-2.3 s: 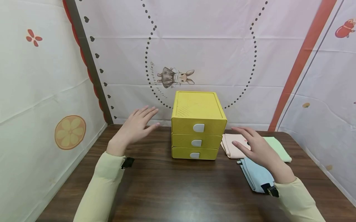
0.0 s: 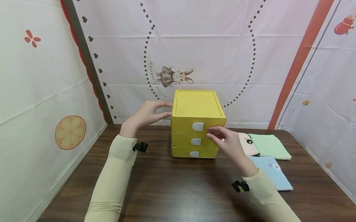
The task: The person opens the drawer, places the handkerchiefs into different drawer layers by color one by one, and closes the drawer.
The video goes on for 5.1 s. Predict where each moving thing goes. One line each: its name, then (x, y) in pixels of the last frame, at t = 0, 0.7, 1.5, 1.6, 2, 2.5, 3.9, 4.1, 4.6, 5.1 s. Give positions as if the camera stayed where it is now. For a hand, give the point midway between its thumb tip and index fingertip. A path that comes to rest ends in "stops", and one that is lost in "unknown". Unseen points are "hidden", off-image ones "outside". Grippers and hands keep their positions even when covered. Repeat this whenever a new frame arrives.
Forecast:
yellow top drawer with white handle: (198, 125) (198, 125) (198, 125) (198, 125) (199, 125) (198, 126) (199, 130) (199, 130) (199, 132) (199, 134)
right hand: (205, 133) (200, 132) (198, 133) (199, 133) (199, 132) (199, 133) (200, 142) (200, 143) (200, 147) (201, 150)

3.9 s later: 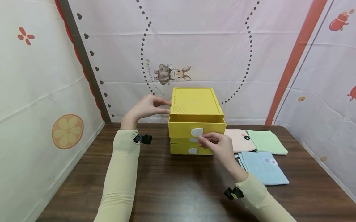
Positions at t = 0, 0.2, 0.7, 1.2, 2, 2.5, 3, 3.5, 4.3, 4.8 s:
yellow top drawer with white handle: (197, 127) (197, 128) (197, 130) (198, 131) (199, 133) (199, 135) (200, 136) stops
right hand: (198, 139) (198, 140) (199, 144) (199, 147) (201, 151) (202, 154) (202, 156) (203, 159) (201, 163) (201, 163)

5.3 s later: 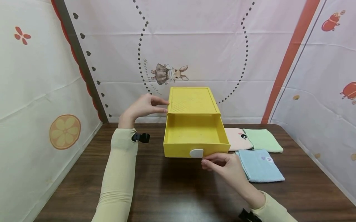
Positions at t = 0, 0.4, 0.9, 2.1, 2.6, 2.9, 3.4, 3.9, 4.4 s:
right hand: (201, 163) (207, 166) (217, 166) (235, 153) (242, 152) (245, 152) (252, 152) (257, 152) (261, 153)

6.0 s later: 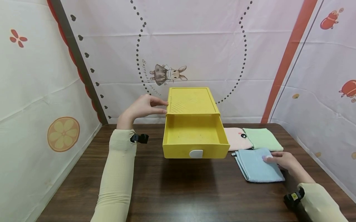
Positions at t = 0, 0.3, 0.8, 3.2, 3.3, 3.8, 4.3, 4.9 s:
light blue folded handkerchief: (259, 165) (259, 165) (259, 165) (265, 155) (266, 154) (267, 148) (267, 143) (268, 137)

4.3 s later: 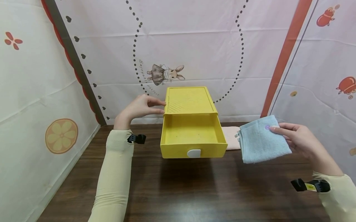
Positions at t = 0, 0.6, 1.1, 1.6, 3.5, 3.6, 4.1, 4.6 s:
light blue folded handkerchief: (264, 141) (263, 135) (263, 130) (261, 125) (239, 113) (237, 113) (231, 114) (221, 113)

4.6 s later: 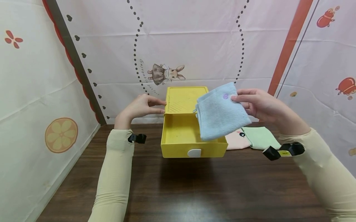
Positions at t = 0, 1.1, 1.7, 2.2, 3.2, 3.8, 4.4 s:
light blue folded handkerchief: (222, 113) (212, 120) (216, 125) (216, 125) (206, 122) (200, 121) (192, 120)
right hand: (228, 98) (217, 108) (220, 114) (219, 117) (206, 110) (201, 109) (197, 108)

